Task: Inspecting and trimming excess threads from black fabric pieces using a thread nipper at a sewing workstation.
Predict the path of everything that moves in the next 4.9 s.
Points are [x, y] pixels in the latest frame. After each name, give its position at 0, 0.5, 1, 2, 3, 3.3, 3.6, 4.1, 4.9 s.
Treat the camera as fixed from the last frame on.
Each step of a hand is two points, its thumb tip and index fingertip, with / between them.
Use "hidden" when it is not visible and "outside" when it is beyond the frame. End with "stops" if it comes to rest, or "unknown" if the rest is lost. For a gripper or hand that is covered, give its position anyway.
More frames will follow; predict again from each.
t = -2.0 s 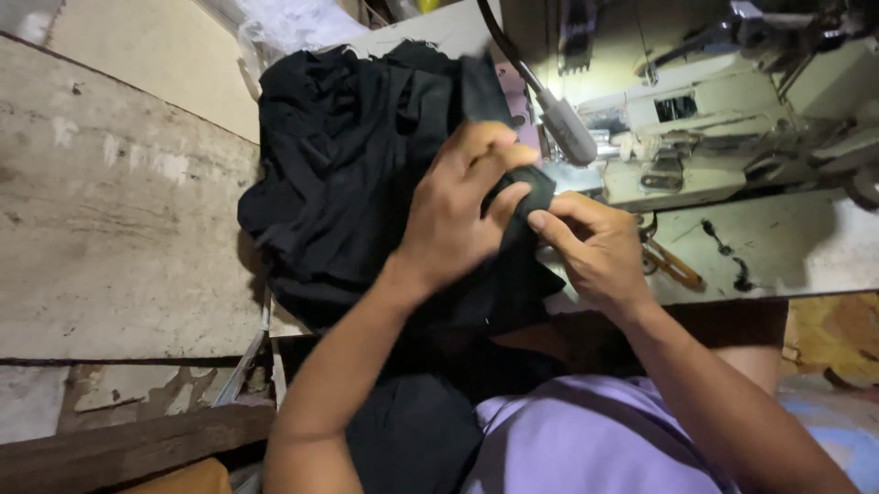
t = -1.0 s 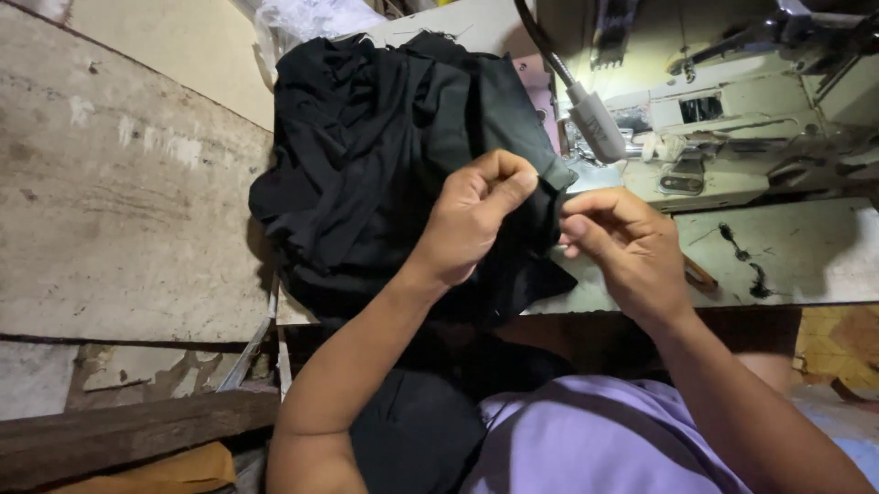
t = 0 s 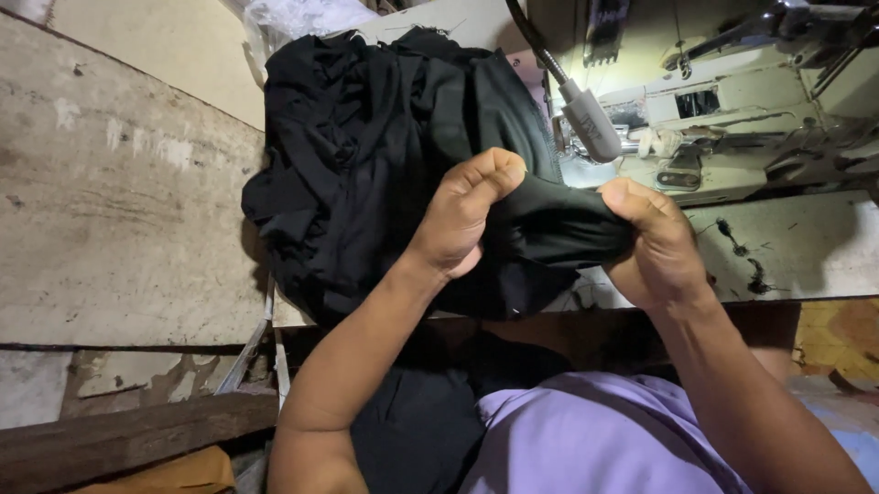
black fabric garment: [529, 226] [523, 228] [522, 230] [506, 237] [503, 253] [515, 254] [510, 246] [520, 231] [512, 213]
left hand: [518, 170]/[517, 182] [515, 207]/[538, 202] [527, 186]/[539, 180] [507, 162]/[509, 156] [504, 192]/[527, 201] [495, 215]/[519, 206] [504, 176]/[493, 179] [549, 125]/[542, 127] [543, 94]/[543, 94]
right hand: [615, 195]/[606, 212] [576, 217]/[590, 187] [575, 197]/[578, 183] [571, 216]/[557, 211] [581, 231]/[585, 209] [584, 215]/[587, 199] [593, 204]/[584, 199] [591, 215]/[576, 209] [588, 216]/[578, 206]

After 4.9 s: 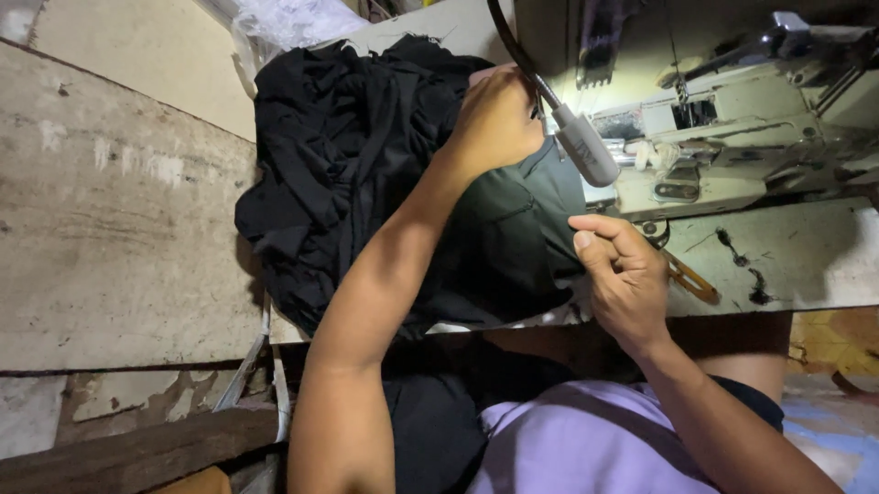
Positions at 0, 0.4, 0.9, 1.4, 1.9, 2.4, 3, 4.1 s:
black fabric garment: [505, 231] [507, 221] [509, 215] [503, 212] [489, 231] [494, 236] [534, 247] [533, 241]
left hand: [534, 109]/[534, 109] [535, 99]/[542, 80] [468, 229]/[456, 219] [496, 298]/[492, 293] [520, 362]/[527, 358] [532, 361]/[527, 364] [535, 196]/[535, 192] [524, 208]/[535, 199]
right hand: [583, 235]/[572, 224] [577, 213]/[565, 207] [573, 210]/[563, 196] [492, 293]/[485, 281] [568, 248]/[539, 259] [588, 245]/[576, 222] [597, 243]/[593, 226] [595, 264]/[580, 275]

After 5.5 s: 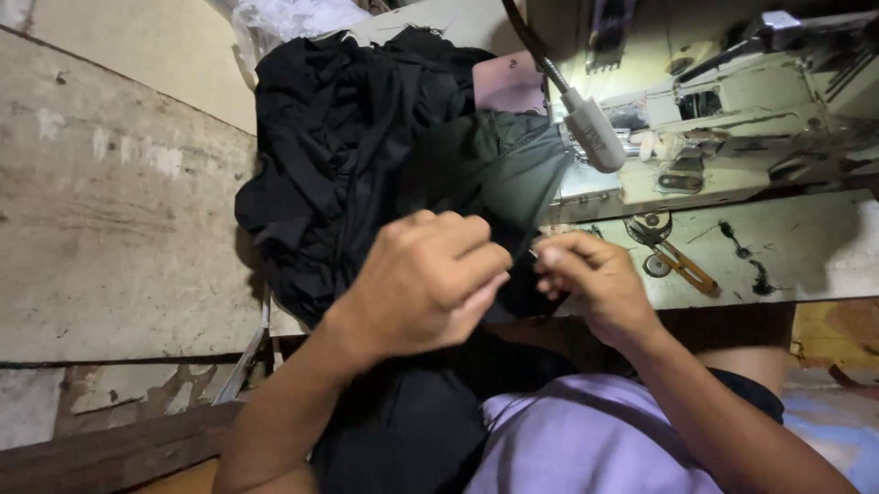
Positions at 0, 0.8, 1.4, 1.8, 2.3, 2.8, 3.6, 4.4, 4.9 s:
black fabric garment: [494, 192] [497, 221] [500, 221] [500, 219] [496, 191] [533, 238] [518, 198] [499, 189] [512, 216]
left hand: [502, 273]/[490, 269] [575, 325]/[566, 332] [584, 333]/[566, 342] [589, 342]/[571, 353] [565, 275]/[579, 267] [532, 211]/[571, 192] [495, 201]/[481, 200] [536, 307]/[550, 305] [545, 329]/[543, 338]
right hand: [546, 256]/[539, 253] [575, 268]/[563, 256] [599, 267]/[584, 251] [586, 265]/[578, 248] [578, 250]/[575, 242] [576, 270]/[570, 254] [582, 214]/[579, 202] [494, 275]/[485, 268] [590, 237]/[577, 248]

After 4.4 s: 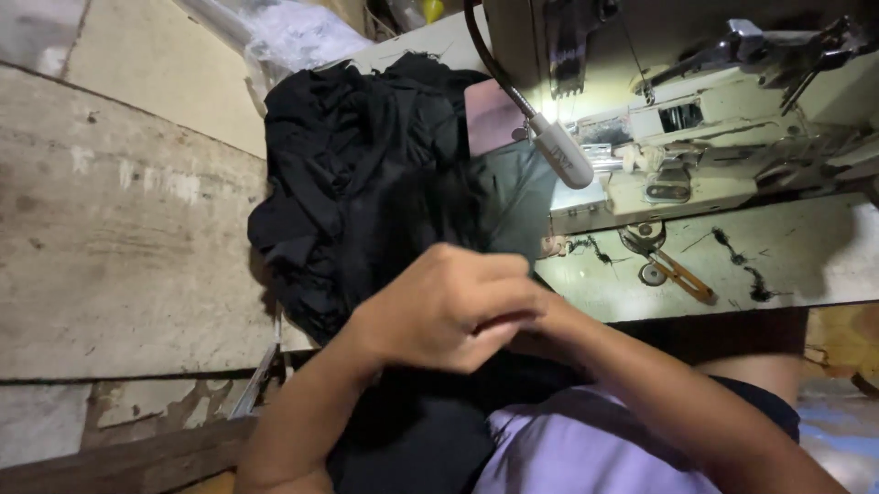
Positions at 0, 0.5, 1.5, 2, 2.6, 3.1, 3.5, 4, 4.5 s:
black fabric garment: [492, 206] [507, 231] [531, 231] [507, 226] [514, 206] [539, 242] [524, 231] [490, 210] [488, 216]
left hand: [524, 318]/[537, 316] [539, 340]/[537, 349] [529, 215]/[545, 179] [516, 359]/[506, 351] [533, 288]/[559, 266] [530, 235]/[531, 197] [513, 189]/[527, 164] [431, 247]/[433, 236] [473, 306]/[473, 305]
right hand: [492, 288]/[484, 281] [586, 249]/[575, 259] [583, 239]/[568, 241] [567, 237]/[576, 258] [586, 249]/[572, 233] [598, 288]/[577, 289] [578, 234]/[561, 232] [563, 244]/[551, 228] [496, 279]/[487, 282]

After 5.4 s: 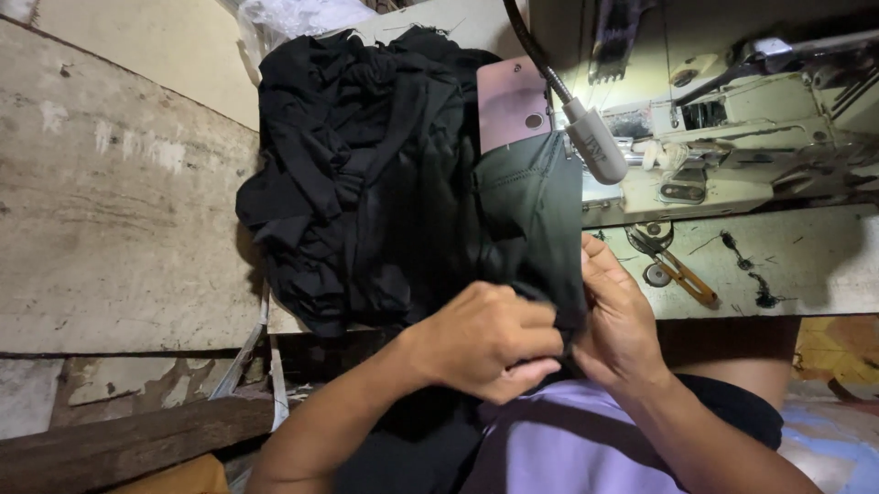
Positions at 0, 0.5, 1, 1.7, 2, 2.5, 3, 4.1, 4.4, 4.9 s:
black fabric garment: [515, 226] [550, 249] [529, 220] [518, 214] [518, 224] [526, 245] [515, 234] [519, 239] stops
orange-handled thread nipper: [684, 276] [684, 276] [684, 276] [679, 279] [690, 282] [574, 218] [590, 219] [580, 194] [574, 196] [583, 200]
left hand: [557, 364]/[541, 357] [545, 233]/[568, 210] [497, 153]/[522, 139] [465, 138]/[457, 161] [504, 221]/[503, 232] [515, 228]/[516, 236] [487, 184]/[488, 180] [501, 165]/[506, 177] [504, 183]/[509, 194] [506, 173]/[505, 191]
right hand: [580, 252]/[568, 244] [585, 256]/[561, 237] [584, 224]/[564, 230] [674, 290]/[686, 263] [712, 306]/[724, 325] [569, 230]/[576, 210] [580, 228]/[589, 209] [564, 199]/[576, 175] [558, 202]/[570, 185] [569, 207]/[584, 190]

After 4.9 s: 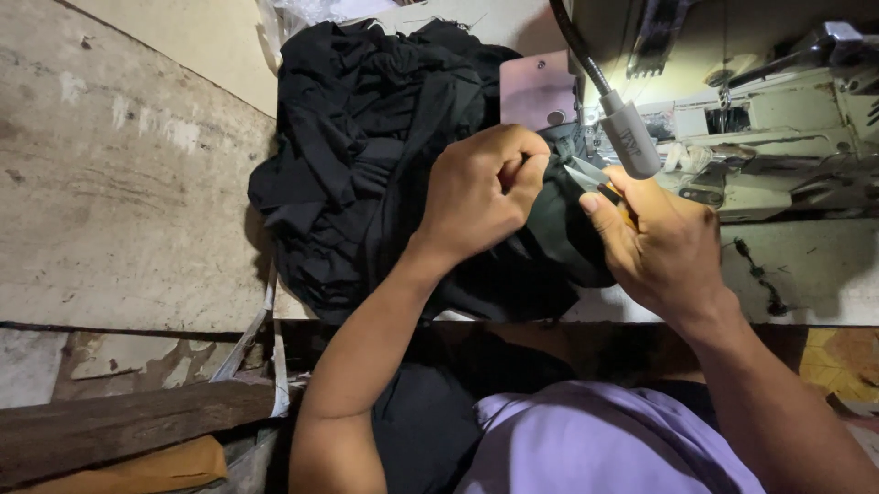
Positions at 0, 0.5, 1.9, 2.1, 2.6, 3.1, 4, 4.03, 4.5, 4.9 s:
black fabric garment: [540, 231] [541, 234] [543, 213] [535, 212] [527, 218] [522, 207] stops
orange-handled thread nipper: [606, 191] [581, 186] [695, 253] [667, 268] [687, 258] [634, 212] [639, 245] [634, 249] [634, 228] [631, 233]
left hand: [533, 158]/[531, 176] [523, 171]/[526, 178] [523, 223]/[517, 229] [501, 207]/[495, 216] [469, 247]/[462, 248] [486, 269]/[480, 266] [574, 254]/[581, 252] [574, 254]/[581, 252] [618, 323]/[608, 315] [621, 319]/[612, 316]
right hand: [591, 197]/[606, 182] [571, 192]/[586, 195] [681, 262]/[681, 238] [667, 261]/[663, 272] [651, 258]/[641, 240] [587, 207]/[587, 219] [623, 255]/[628, 231] [618, 255]/[625, 233] [620, 230]/[630, 227] [614, 231]/[628, 228]

